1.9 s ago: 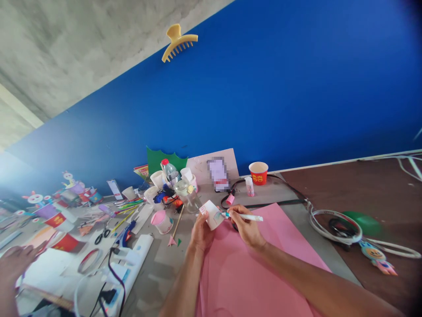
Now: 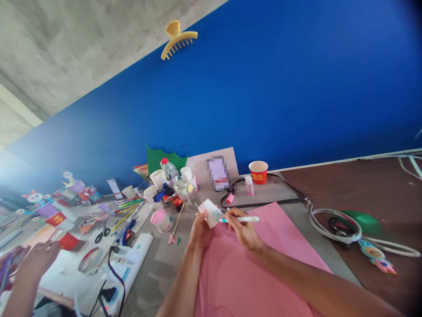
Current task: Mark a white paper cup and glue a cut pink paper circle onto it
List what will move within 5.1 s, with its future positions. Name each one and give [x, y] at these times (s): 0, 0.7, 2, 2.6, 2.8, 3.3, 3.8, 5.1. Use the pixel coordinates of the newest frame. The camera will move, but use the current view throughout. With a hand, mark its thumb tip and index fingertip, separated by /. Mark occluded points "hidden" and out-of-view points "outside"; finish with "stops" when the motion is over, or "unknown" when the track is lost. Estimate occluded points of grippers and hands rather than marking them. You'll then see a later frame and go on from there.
right hand: [226, 214]/[227, 222] [227, 212]/[228, 219] [226, 213]/[227, 221] [225, 214]/[227, 221] [224, 215]/[225, 222] [225, 215]/[225, 221] [229, 207]/[232, 215] [229, 209]/[230, 216]

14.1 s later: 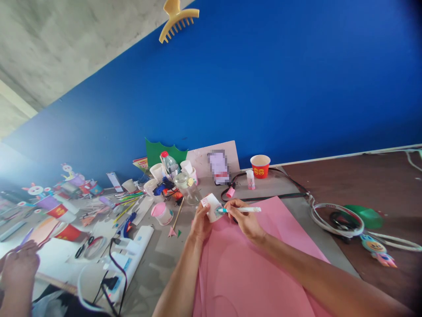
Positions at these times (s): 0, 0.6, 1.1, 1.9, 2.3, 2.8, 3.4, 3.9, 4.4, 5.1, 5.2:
right hand: [226, 204]/[229, 212] [228, 203]/[231, 211] [225, 207]/[226, 213] [224, 206]/[226, 212] [229, 206]/[230, 212] [225, 207]/[225, 212] [231, 198]/[231, 201] [230, 203]/[227, 195] [227, 209]/[224, 199] stops

